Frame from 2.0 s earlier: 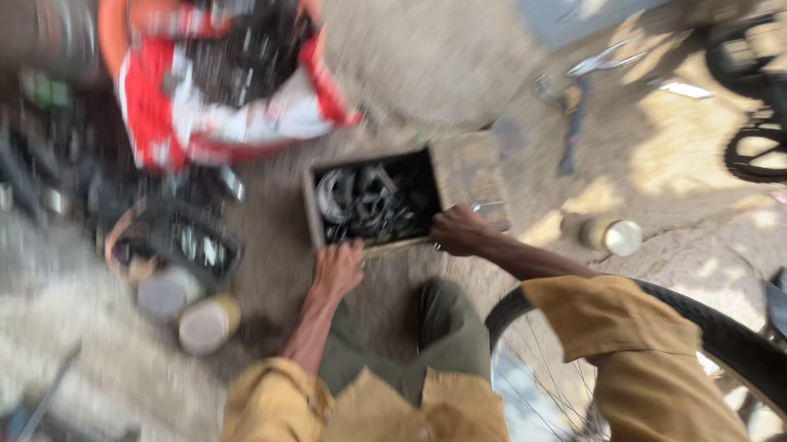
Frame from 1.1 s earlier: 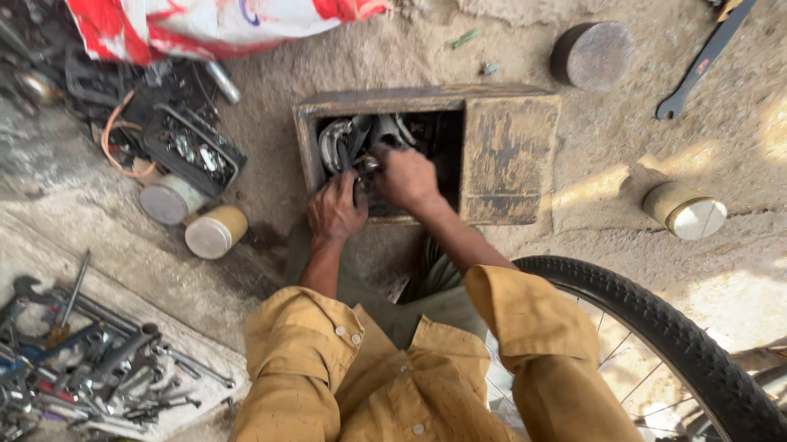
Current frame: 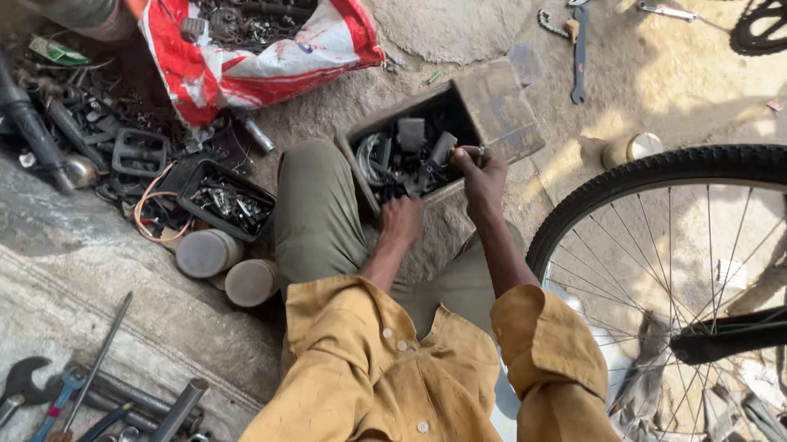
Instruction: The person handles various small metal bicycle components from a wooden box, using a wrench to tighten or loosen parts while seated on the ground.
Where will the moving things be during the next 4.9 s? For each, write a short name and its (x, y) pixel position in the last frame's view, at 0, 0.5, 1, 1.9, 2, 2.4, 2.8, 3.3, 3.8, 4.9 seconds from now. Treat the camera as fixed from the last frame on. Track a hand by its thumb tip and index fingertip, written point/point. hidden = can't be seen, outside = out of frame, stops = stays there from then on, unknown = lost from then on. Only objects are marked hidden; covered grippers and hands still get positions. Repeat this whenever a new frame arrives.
wooden parts box: (440, 141) (453, 152) (459, 170) stops
small silver wrench: (473, 151) (492, 202) (420, 214) (425, 237) (427, 239) (426, 250) (431, 261) (429, 272) hidden (409, 268)
black clamp with bolt: hidden (443, 191) (380, 187) (401, 191) (403, 194) (417, 215) (427, 243) (426, 254) (415, 238) (413, 231)
left hand: (417, 219)/(412, 209) (443, 234)/(447, 233) (362, 159)/(372, 139) (404, 188)/(421, 174) (408, 188)/(423, 185) (428, 206)/(415, 214) (453, 241)/(442, 233) (460, 235)/(438, 254) (435, 234)/(412, 228) (406, 221)/(412, 232)
right hand: (458, 149)/(458, 147) (469, 199)/(466, 201) (429, 191)/(414, 173) (429, 234)/(415, 238) (435, 236)/(420, 240) (440, 252)/(422, 258) (441, 262)/(417, 277) (443, 275)/(430, 307) (432, 254)/(443, 249) (418, 283)/(392, 296)

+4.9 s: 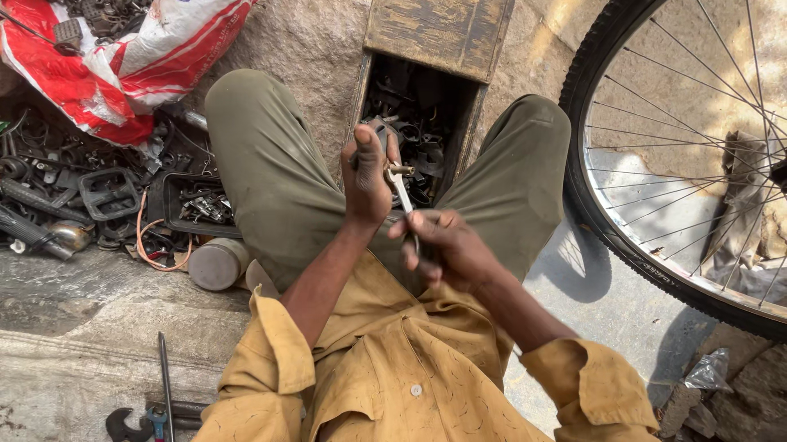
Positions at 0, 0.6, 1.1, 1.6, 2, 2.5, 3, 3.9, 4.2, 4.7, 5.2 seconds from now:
small silver wrench: (405, 203) (437, 173) hidden hidden hidden hidden (426, 164) (434, 191) (428, 202) (426, 212) (459, 207)
black clamp with bolt: (379, 153) (395, 210) hidden hidden hidden hidden (400, 225) (402, 157) (403, 154) (415, 172) (436, 228)
left hand: (356, 138)/(387, 161) (424, 206)/(414, 227) outside/(419, 377) (433, 269)/(420, 281) (438, 263)/(425, 276) (500, 264)/(475, 283) (445, 219)/(439, 234) (363, 125)/(410, 158) (371, 138)/(409, 164) (400, 139)/(424, 184) (428, 194)/(451, 235)
right hand: (419, 214)/(400, 236) (458, 151)/(449, 122) (453, 181)/(445, 158) (466, 210)/(459, 195) (496, 232)/(486, 219) (509, 220)/(494, 209) (561, 208)/(542, 198) (448, 225)/(436, 221) (447, 222)/(446, 233) (428, 246)/(426, 219) (455, 203)/(452, 202)

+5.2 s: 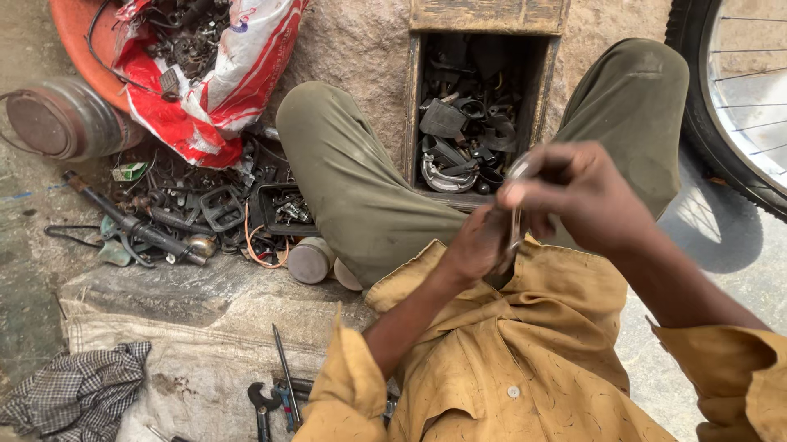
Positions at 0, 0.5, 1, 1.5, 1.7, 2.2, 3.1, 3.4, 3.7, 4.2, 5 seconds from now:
small silver wrench: (516, 203) (539, 190) (528, 198) (508, 205) (543, 192) (553, 199) (532, 201) (481, 226) (539, 206) (547, 201) (643, 125)
black clamp with bolt: (498, 223) (493, 210) (475, 185) (464, 177) (496, 201) (487, 198) (457, 175) (451, 176) (479, 201) stops
left hand: (482, 190)/(519, 228) (480, 167)/(511, 221) (454, 142)/(485, 195) (435, 139)/(468, 191) (511, 180)/(500, 208) (500, 170)/(496, 205) (465, 169)/(473, 203) (427, 151)/(462, 190) (490, 174)/(483, 212) (483, 174)/(480, 212) (462, 147)/(475, 192)
right hand: (511, 199)/(509, 197) (563, 162)/(553, 160) (552, 195)/(545, 178) (545, 209)/(544, 181) (553, 193)/(541, 180) (567, 205)/(548, 193) (560, 196)/(547, 183) (502, 274)/(495, 259) (547, 216)/(545, 192) (565, 213)/(560, 190) (608, 138)/(601, 162)

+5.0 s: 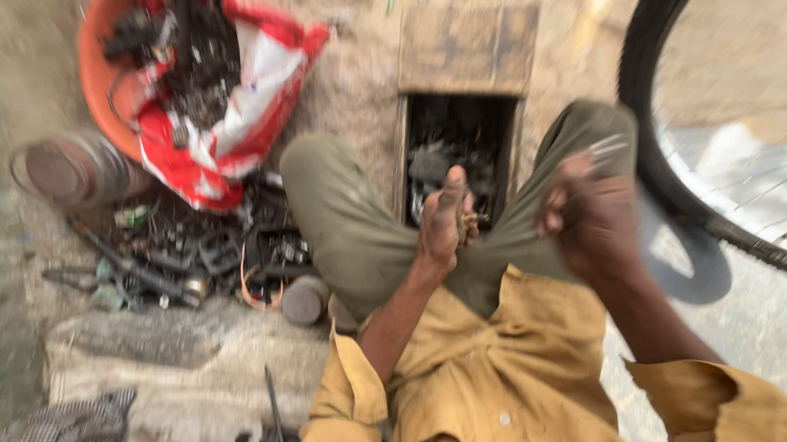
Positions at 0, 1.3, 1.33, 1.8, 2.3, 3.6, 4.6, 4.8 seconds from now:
small silver wrench: (603, 152) (484, 169) (487, 166) (499, 166) (497, 171) (506, 186) (501, 184) (504, 193)
black clamp with bolt: (462, 219) (446, 179) (445, 179) (449, 173) (445, 179) (444, 178) (444, 178) (447, 170)
left hand: (449, 173)/(462, 215) (438, 142)/(443, 187) (438, 141)/(444, 186) (442, 138)/(447, 182) (435, 144)/(443, 186) (431, 143)/(442, 182) stops
right hand: (574, 163)/(570, 184) (463, 175)/(468, 189) (465, 175)/(468, 186) (467, 174)/(469, 182) (462, 179)/(459, 177) (458, 173)/(459, 181) (459, 172)/(461, 178) (463, 158)/(459, 171)

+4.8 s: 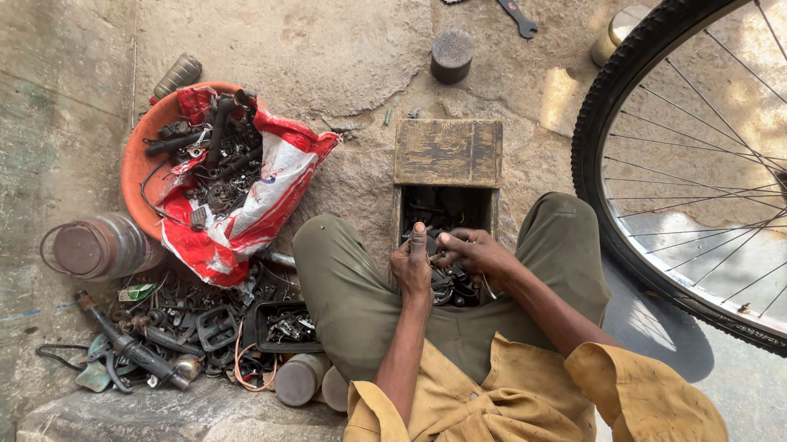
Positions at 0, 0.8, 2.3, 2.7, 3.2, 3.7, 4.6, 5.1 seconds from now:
small silver wrench: (481, 270) (469, 251) hidden hidden hidden hidden hidden hidden
black clamp with bolt: (432, 250) (427, 252) (437, 256) (433, 251) (438, 246) (435, 243) (438, 206) (441, 202)
left hand: (417, 225)/(423, 259) (414, 226)/(417, 258) (431, 232)/(441, 253) (426, 229)/(433, 242) (430, 237)/(451, 232) (421, 218)/(440, 236) (425, 169)/(440, 209) (427, 171)/(438, 210)
right hand: (445, 241)/(442, 252) (440, 255)/(439, 254) (443, 275)/(455, 265) (437, 265)/(450, 257) (443, 254)/(457, 247) (439, 260)/(454, 250) (446, 216)/(456, 215) (449, 201)/(459, 224)

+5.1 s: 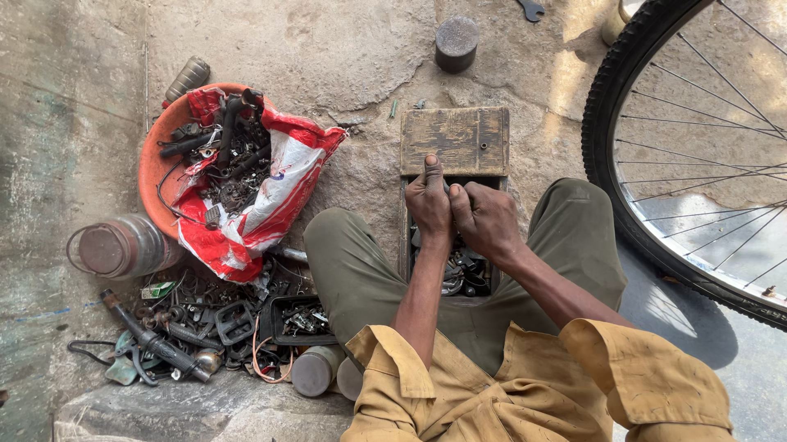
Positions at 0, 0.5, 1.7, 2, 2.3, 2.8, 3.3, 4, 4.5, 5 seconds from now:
black clamp with bolt: (445, 189) (434, 192) (391, 204) (398, 217) (415, 215) (437, 187) (442, 188) (439, 204) (437, 212) (443, 221)
rusty metal washer: hidden hidden (445, 175) (457, 154) stops
left hand: (430, 158)/(443, 198) (418, 154)/(429, 188) (387, 175)/(388, 191) (394, 186)/(397, 202) (409, 183)/(411, 199) (422, 201)/(422, 197) (439, 207)/(438, 197) (435, 216)/(443, 209) (435, 222)/(440, 215) (429, 229)/(440, 221)
right hand: (454, 188)/(465, 210) (449, 188)/(454, 208) (449, 176)/(452, 182) (450, 165)/(459, 151) (430, 188)/(433, 188) (460, 185)/(457, 183) (460, 192)/(459, 192) (449, 202)/(449, 203) (450, 210)/(453, 202) (456, 222)/(458, 213)

